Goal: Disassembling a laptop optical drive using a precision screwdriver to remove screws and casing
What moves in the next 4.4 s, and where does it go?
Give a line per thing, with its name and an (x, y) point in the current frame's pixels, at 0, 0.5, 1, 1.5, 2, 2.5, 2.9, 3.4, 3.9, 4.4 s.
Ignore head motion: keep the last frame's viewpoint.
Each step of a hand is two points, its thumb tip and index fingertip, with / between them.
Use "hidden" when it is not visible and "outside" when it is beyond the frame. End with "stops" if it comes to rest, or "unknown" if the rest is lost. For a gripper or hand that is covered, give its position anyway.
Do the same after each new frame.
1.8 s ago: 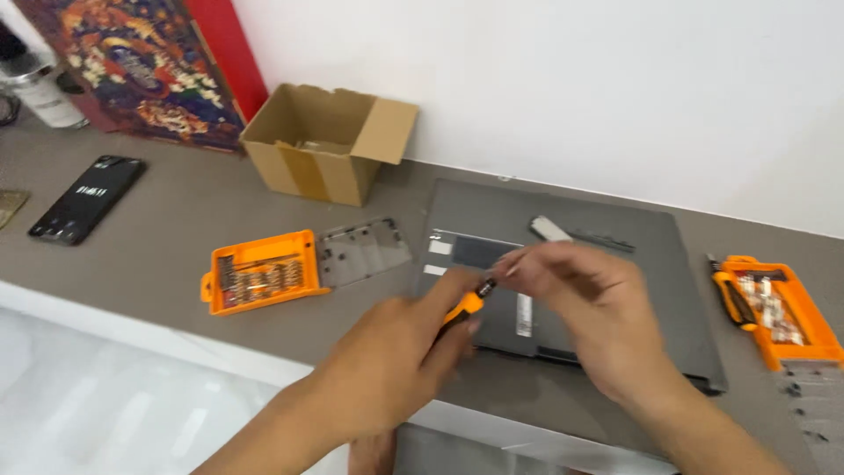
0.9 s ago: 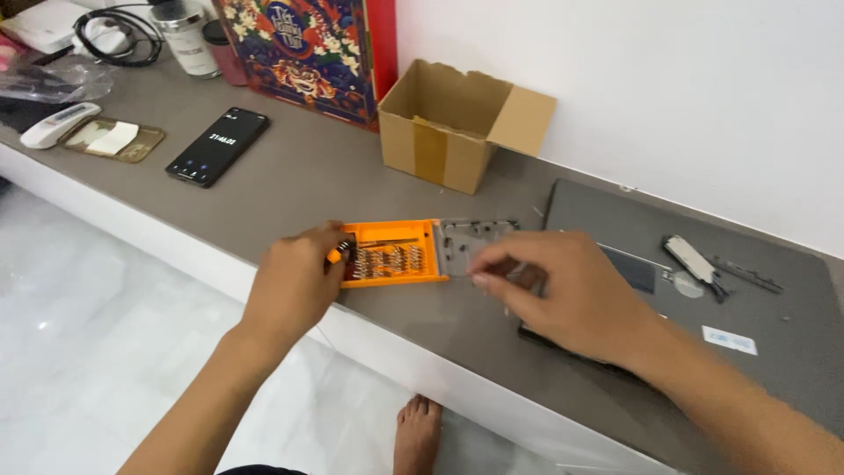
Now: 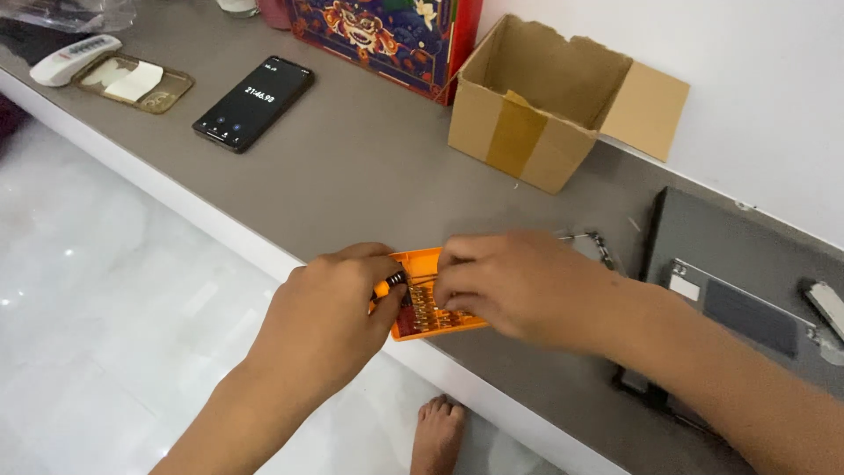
orange and black precision screwdriver: (384, 286) (376, 286) (377, 284) (385, 280) (412, 279) (414, 279) (399, 257) (418, 291) stops
orange bit case with clear lid: (429, 293) (417, 292) (417, 298) (449, 299) (461, 292) stops
left hand: (390, 285)/(386, 302) (381, 283)/(388, 294) (375, 284)/(379, 304) (378, 290)/(389, 290) (452, 310)/(436, 268) (447, 314)/(431, 269) (421, 278)/(419, 239) (415, 306)/(401, 323) (419, 310)/(400, 325) (422, 306)/(409, 318)
right hand: (449, 299)/(447, 309) (454, 297)/(467, 312) (476, 291)/(460, 314) (448, 302)/(454, 304) (714, 447)/(697, 437) (763, 451)/(730, 428) (780, 453)/(740, 422) (777, 443)/(741, 415) (767, 430)/(728, 405) (771, 437)/(743, 419)

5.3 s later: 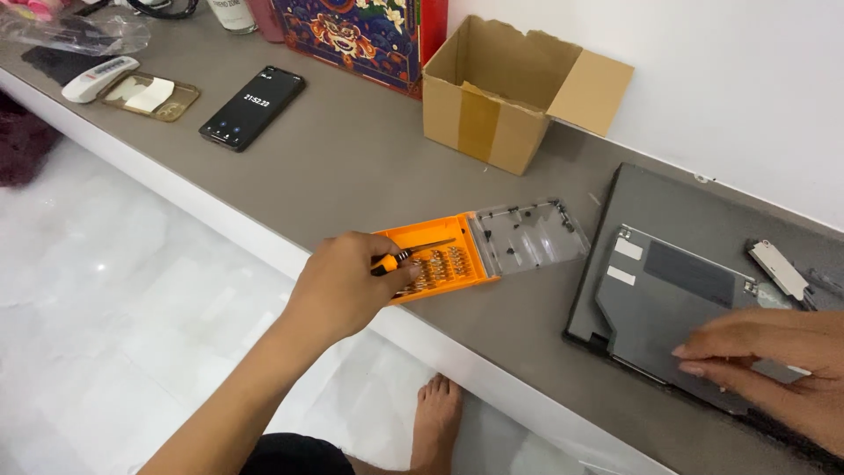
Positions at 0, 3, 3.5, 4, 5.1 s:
orange and black precision screwdriver: (388, 264) (382, 251) (419, 220) (451, 231) (462, 200)
left hand: (413, 269)/(396, 287) (365, 269)/(377, 256) (412, 225)/(425, 211) (434, 236)/(441, 230) (429, 192)/(422, 156)

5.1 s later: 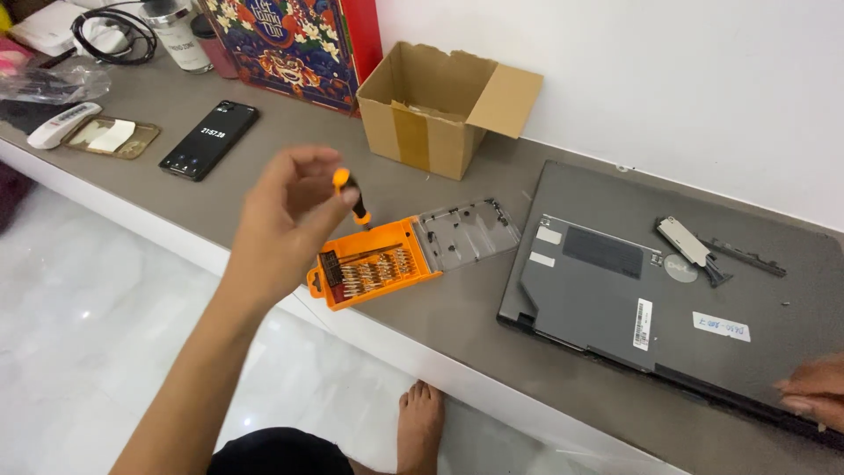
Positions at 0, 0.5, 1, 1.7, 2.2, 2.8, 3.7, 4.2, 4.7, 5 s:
orange and black precision screwdriver: (352, 198) (376, 222) (379, 234) (374, 239) (372, 237) (369, 230) (364, 219) stops
orange bit case with clear lid: (373, 263) (373, 263) (373, 263) (373, 263) (373, 263) (394, 259) (374, 242) stops
gray and silver laptop optical drive: (592, 288) (592, 288) (592, 288) (592, 288) (592, 288) (592, 288) (592, 288) (592, 288) (614, 300) (627, 304)
left hand: (350, 197)/(342, 167) (384, 229)/(398, 217) (381, 225)/(396, 219) (371, 240)/(376, 232) (353, 235)/(370, 228) (427, 284)/(421, 213) (539, 264)/(559, 195) (683, 283)/(699, 241) (629, 277)/(618, 237) (618, 275)/(602, 237)
right hand: (410, 401)/(422, 390) (406, 409)/(412, 392) (406, 410)/(411, 394) (407, 408)/(411, 394) (407, 406)/(411, 394) (631, 440)/(619, 420) outside (827, 333)/(814, 321) (819, 330)/(807, 316) outside

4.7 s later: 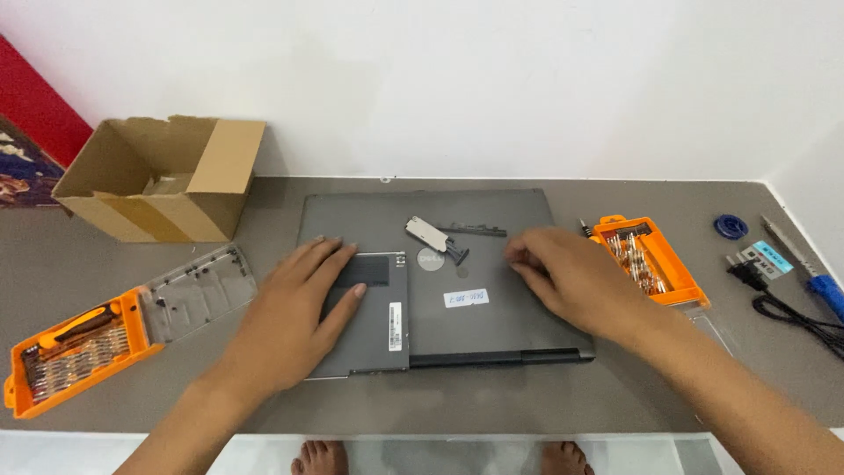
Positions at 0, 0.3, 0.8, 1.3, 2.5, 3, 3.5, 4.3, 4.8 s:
gray and silver laptop optical drive: (350, 314) (349, 317) (368, 316) stops
gray plastic and metal drive latch: (434, 237) (434, 237) (443, 240) (439, 208) (543, 252) (522, 254) (537, 235) (525, 253) (617, 207)
left hand: (359, 287)/(353, 251) (358, 287)/(344, 255) (435, 260)/(443, 236) (435, 214)/(429, 219) (536, 272)/(544, 253) (516, 276)/(530, 260) (531, 254)/(542, 236) (522, 269)/(535, 253) (434, 302)/(417, 228)
right hand: (521, 270)/(514, 260) (546, 286)/(536, 265) (516, 290)/(513, 279) (529, 307)/(519, 286) (581, 273)/(580, 251) (566, 268)/(554, 252) (585, 246)/(574, 231) (565, 271)/(553, 260) (643, 231)/(651, 230)

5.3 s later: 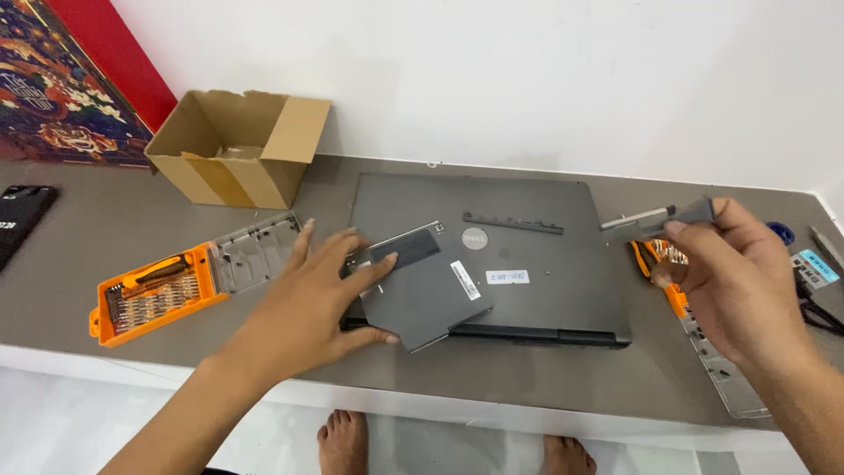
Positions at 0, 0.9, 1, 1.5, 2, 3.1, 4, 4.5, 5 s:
gray and silver laptop optical drive: (419, 286) (491, 117) (506, 114) (516, 114) (512, 108) (518, 123) (509, 119) (510, 123) (495, 123)
gray plastic and metal drive latch: (658, 220) (648, 181) (635, 189) (619, 191) (600, 187) (582, 210) (571, 205) (566, 212) (580, 207)
left hand: (391, 341)/(389, 260) (475, 185)/(423, 214) (487, 181)/(440, 213) (502, 183)/(485, 172) (501, 177)/(497, 152) (493, 189)/(464, 195) (490, 186)/(473, 184) (491, 187)/(488, 156) (474, 185)/(463, 170)
right hand: (673, 230)/(684, 233) (664, 187)/(681, 160) (656, 191)/(677, 165) (630, 194)/(642, 177) (624, 195)/(608, 146) (601, 212)/(608, 178) (591, 219)/(578, 209) (579, 226)/(570, 221) (618, 213)/(615, 200)

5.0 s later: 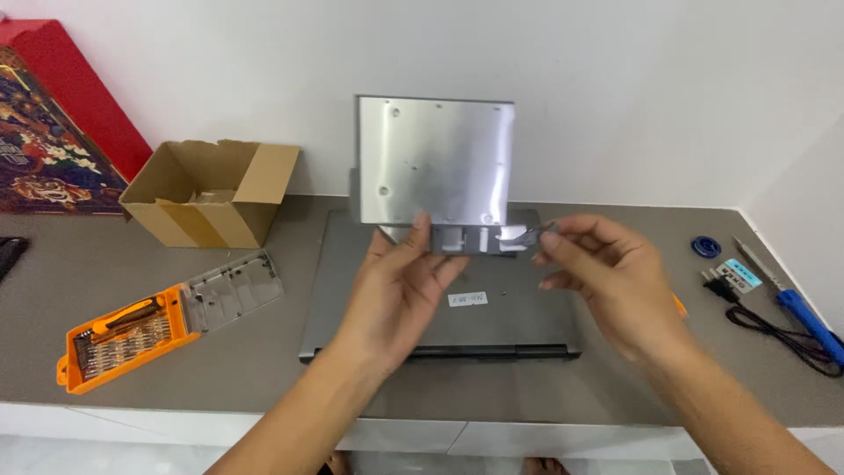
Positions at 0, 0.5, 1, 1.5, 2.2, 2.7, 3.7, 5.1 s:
gray and silver laptop optical drive: (433, 173) (382, 166) (418, 189) (429, 213) (445, 213) (415, 180) (406, 179) (451, 199)
gray plastic and metal drive latch: (520, 237) (542, 227) (522, 243) (512, 266) (499, 261) (505, 240) (466, 239) (492, 281)
left hand: (424, 224)/(416, 211) (382, 212)/(372, 190) (393, 212)/(399, 219) (405, 227)/(395, 238) (422, 227)/(419, 234) (425, 231)/(426, 211) (391, 214)/(418, 189) (464, 280)/(466, 230)
right hand: (551, 242)/(548, 230) (583, 235)/(585, 226) (571, 267)/(577, 274) (572, 279)/(570, 291) (534, 272)/(528, 263) (521, 261)/(523, 218) (497, 286)/(488, 235) (514, 289)/(507, 254)

